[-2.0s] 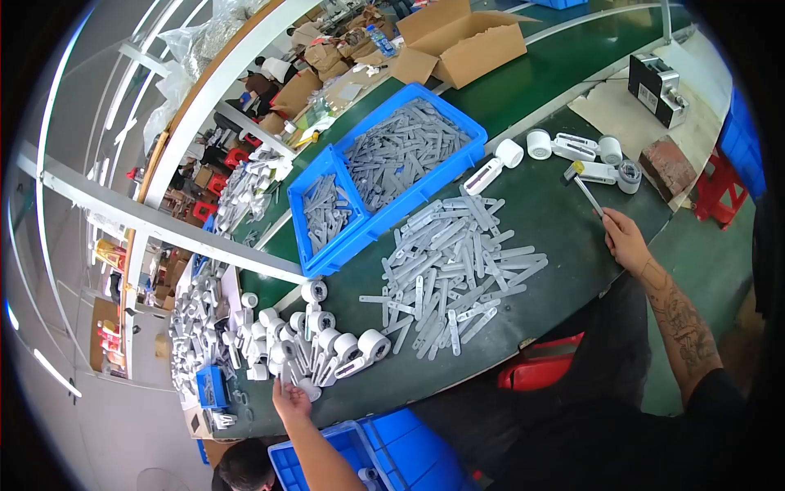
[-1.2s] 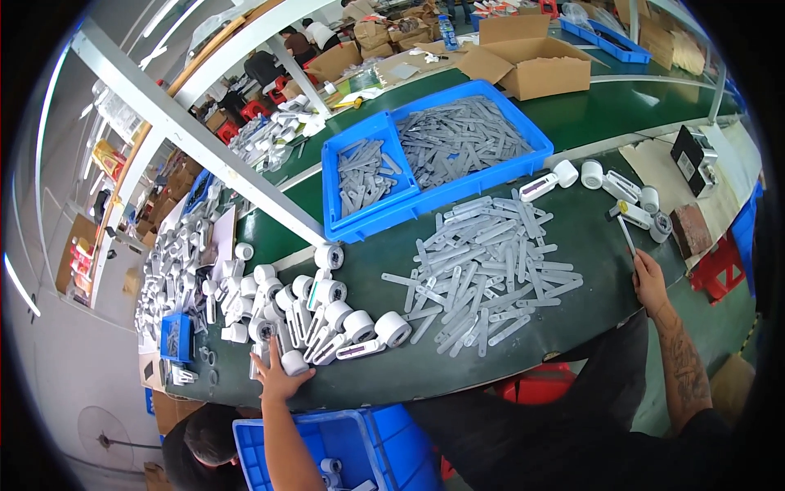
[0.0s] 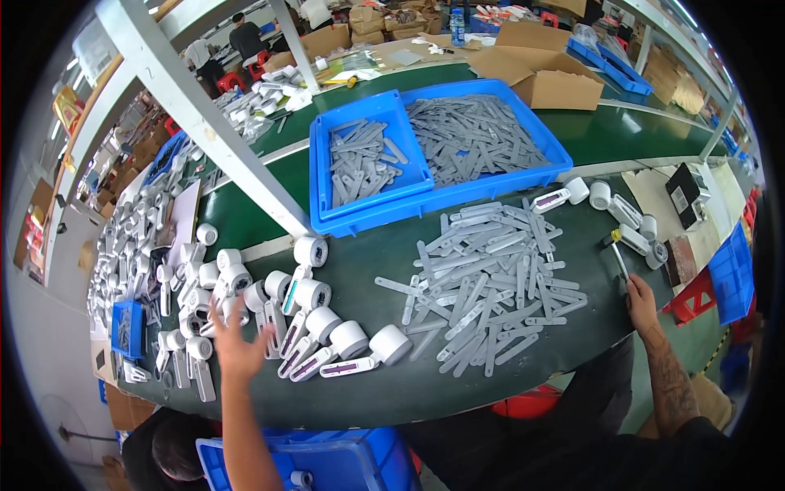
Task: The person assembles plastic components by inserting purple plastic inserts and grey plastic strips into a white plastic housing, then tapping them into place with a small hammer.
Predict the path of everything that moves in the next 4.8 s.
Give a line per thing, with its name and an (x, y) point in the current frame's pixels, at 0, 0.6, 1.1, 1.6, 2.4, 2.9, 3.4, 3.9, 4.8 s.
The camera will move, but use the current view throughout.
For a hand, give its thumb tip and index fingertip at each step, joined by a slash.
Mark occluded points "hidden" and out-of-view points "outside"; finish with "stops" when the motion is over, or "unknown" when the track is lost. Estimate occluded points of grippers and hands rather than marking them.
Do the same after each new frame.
small yellow-headed hammer: (621, 260) (615, 262) (613, 263) (616, 263) (643, 223) (599, 286) (582, 271) (575, 275) (565, 268)
white plastic fan housing: (642, 245) (642, 245) (642, 245) (642, 245) (629, 243) (587, 341) (557, 344) (557, 342) (551, 336)
bunch of white fan housings: (326, 335) (327, 328) (301, 347) (247, 346) hidden hidden hidden hidden hidden
left hand: (271, 329)/(242, 295) (348, 381)/(332, 330) (323, 397)/(302, 354) (269, 384)/(243, 346) (368, 297)/(377, 266) (530, 389)/(542, 347) (544, 359)/(540, 347) (476, 315)/(477, 304) (521, 309)/(528, 298)
right hand: (629, 282)/(625, 278) (624, 284)/(622, 278) (622, 286)/(620, 279) (623, 286)/(624, 279) (639, 252)/(652, 237) (605, 342)/(604, 313) (576, 320)/(589, 297) (575, 321)/(585, 303) (568, 316)/(575, 294)

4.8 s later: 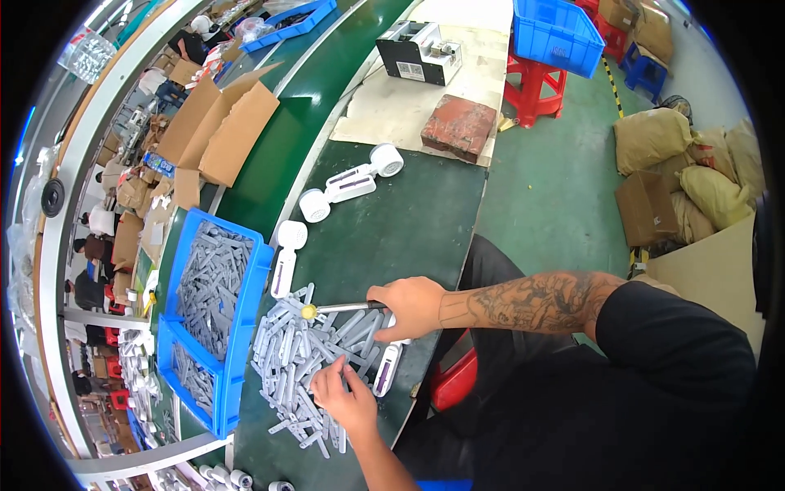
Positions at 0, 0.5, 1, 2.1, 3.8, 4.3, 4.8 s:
small yellow-headed hammer: (342, 308) (342, 310) (358, 315) (394, 367) (390, 155) (380, 125) (402, 205)
white plastic fan housing: (365, 169) (365, 169) (365, 169) (365, 169) (365, 169) (379, 156) (410, 260)
grey plastic strip: (342, 372) (382, 365) (389, 364) (391, 361) hidden hidden hidden
left hand: (346, 370)/(342, 359) (386, 369)/(381, 357) (392, 361)/(381, 356) (395, 385)/(376, 383) (293, 487)/(286, 487) outside (261, 483)/(275, 469)
right hand: (382, 337)/(377, 305) (382, 338)/(377, 306) (401, 319)/(380, 303) (449, 359)/(408, 352) (402, 193)/(402, 163) (396, 161)/(406, 133) (442, 255)/(432, 222)

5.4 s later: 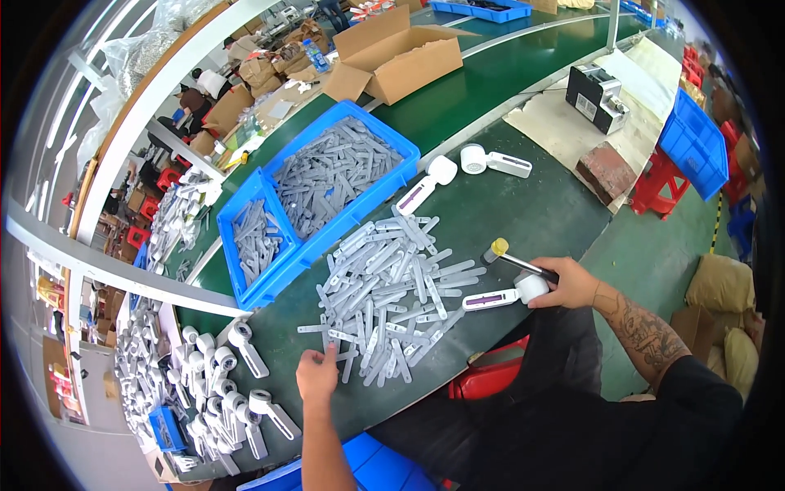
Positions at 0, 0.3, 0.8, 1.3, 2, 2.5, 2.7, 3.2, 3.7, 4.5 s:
small yellow-headed hammer: (521, 263) (528, 265) (490, 269) (495, 265) (469, 276) (470, 276) (492, 276) (505, 302) (510, 295) (493, 312)
white plastic fan housing: (507, 296) (520, 297) (497, 300) (499, 296) (488, 305) (488, 305) (484, 306) (484, 303) (479, 309) (488, 305)
grey plastic strip: hidden hidden hidden (309, 357) (471, 314) (470, 314) (469, 315) (464, 315) (461, 321) (468, 321)
left hand: (330, 349)/(324, 361) (332, 364)/(319, 380) (303, 363)/(299, 374) (317, 363)/(313, 362) (468, 316)/(469, 308) (468, 315)/(469, 308) (469, 317)/(466, 308) (470, 315)/(460, 302) (457, 337)/(444, 322) (465, 337)/(448, 322)
right hand: (532, 307)/(527, 272) (544, 305)/(534, 271) (517, 309)/(502, 273) (517, 307)/(504, 273) (502, 314)/(485, 280) (501, 314)/(485, 279) (520, 302)/(508, 281) (536, 326)/(527, 306) (545, 321)/(535, 293) (528, 335)/(517, 312)

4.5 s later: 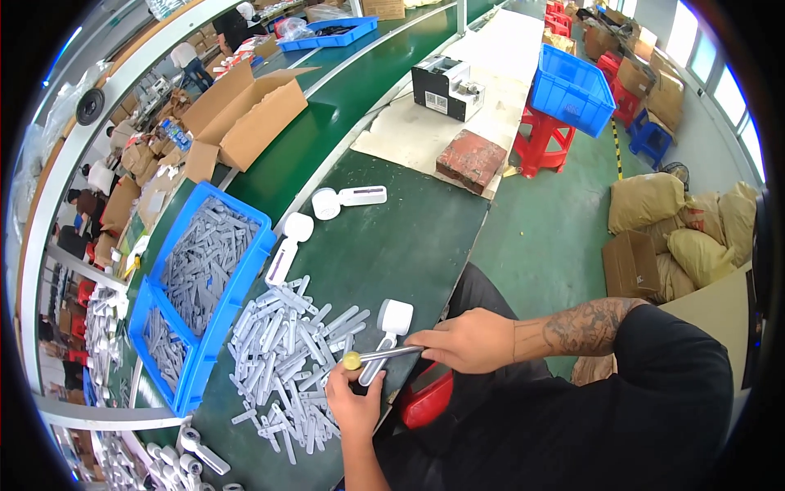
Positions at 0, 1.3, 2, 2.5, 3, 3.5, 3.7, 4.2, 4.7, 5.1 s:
small yellow-headed hammer: (386, 354) (400, 258) (376, 198) (376, 208) (391, 209) (409, 319) (413, 287) (597, 24) (393, 265) (365, 304)
white plastic fan housing: (386, 342) outside hidden hidden hidden hidden hidden hidden hidden hidden
white plastic fan housing: (347, 198) (347, 198) (362, 209) (405, 254) (403, 294) (412, 379) (418, 365) (399, 364) (403, 339) (391, 348)
left hand: (381, 377)/(357, 371) outside/(250, 484) (265, 447)/(268, 450) (262, 450)/(265, 451) (364, 380)/(373, 366) (409, 371)/(419, 364) (410, 363)/(420, 356) (401, 369)/(390, 362) (405, 351)/(393, 346) (391, 352)/(380, 345)
right hand: (432, 362)/(412, 344) (417, 281)/(413, 261) (391, 225)/(404, 215) (390, 241)/(395, 212) (397, 264)/(399, 244) (408, 372)/(396, 335) (406, 356)/(400, 323) (589, 54)/(570, 58) (405, 304)/(413, 290) (381, 328)/(395, 314)

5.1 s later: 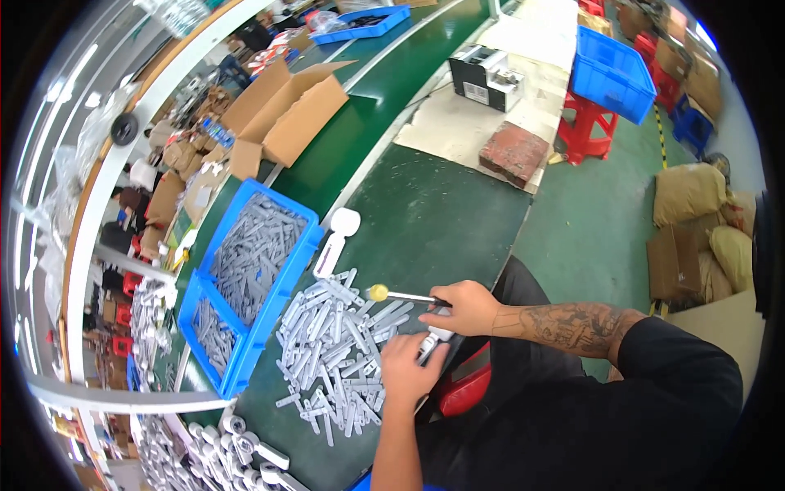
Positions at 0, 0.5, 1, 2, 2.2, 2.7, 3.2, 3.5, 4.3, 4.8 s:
small yellow-headed hammer: (410, 297) (404, 301) (394, 296) (444, 329) (446, 331) (441, 351) (422, 352) (422, 368) (435, 230) (443, 233)
white plastic fan housing: (432, 341) (428, 348) (427, 340) (427, 337) (427, 338) (429, 336) (428, 336) (431, 334) (392, 356) (266, 448)
grey plastic strip: hidden (327, 325) (415, 351) (415, 355) (416, 355) (419, 351) (417, 354) (420, 351) hidden hidden
left hand: (432, 343)/(423, 337) (333, 318)/(328, 321) (415, 353)/(411, 347) (420, 352)/(402, 348) (423, 353)/(399, 343) (418, 368)/(402, 367) (418, 371)/(387, 361) (419, 371)/(382, 359) (387, 379)/(375, 374) (269, 468)/(272, 450)
right hand: (424, 321)/(439, 307) (424, 321)/(434, 307) (418, 320)/(428, 306) (480, 341)/(479, 332) (480, 339)/(482, 329) (475, 356)/(482, 346) (458, 356)/(472, 345) (456, 366)/(470, 354) (460, 240)/(472, 235) (468, 236)/(475, 226)

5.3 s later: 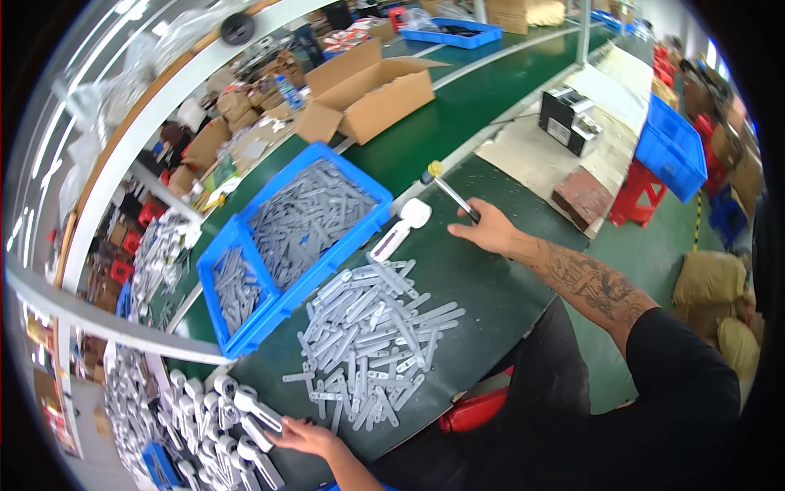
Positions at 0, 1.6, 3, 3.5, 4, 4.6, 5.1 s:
small yellow-headed hammer: (453, 194) (473, 290) (483, 325) (485, 330) (477, 346) (459, 366) (456, 361)
white plastic fan housing: (401, 230) (471, 337) (460, 331) stops
grey plastic strip: hidden (291, 379) (446, 346) (445, 349) (446, 349) (450, 347) (452, 346)
left hand: (284, 418)/(265, 432) (289, 387)/(292, 389) (452, 342)/(436, 332) (447, 360)/(431, 350) (445, 365)/(432, 359) (446, 365)/(412, 336) (447, 364)/(413, 333)
right hand: (451, 231)/(466, 219) (480, 323)/(500, 297) (516, 344)/(503, 326) (516, 346)/(504, 328) (508, 357)/(490, 335) (493, 372)/(473, 354) (492, 368)/(472, 347)

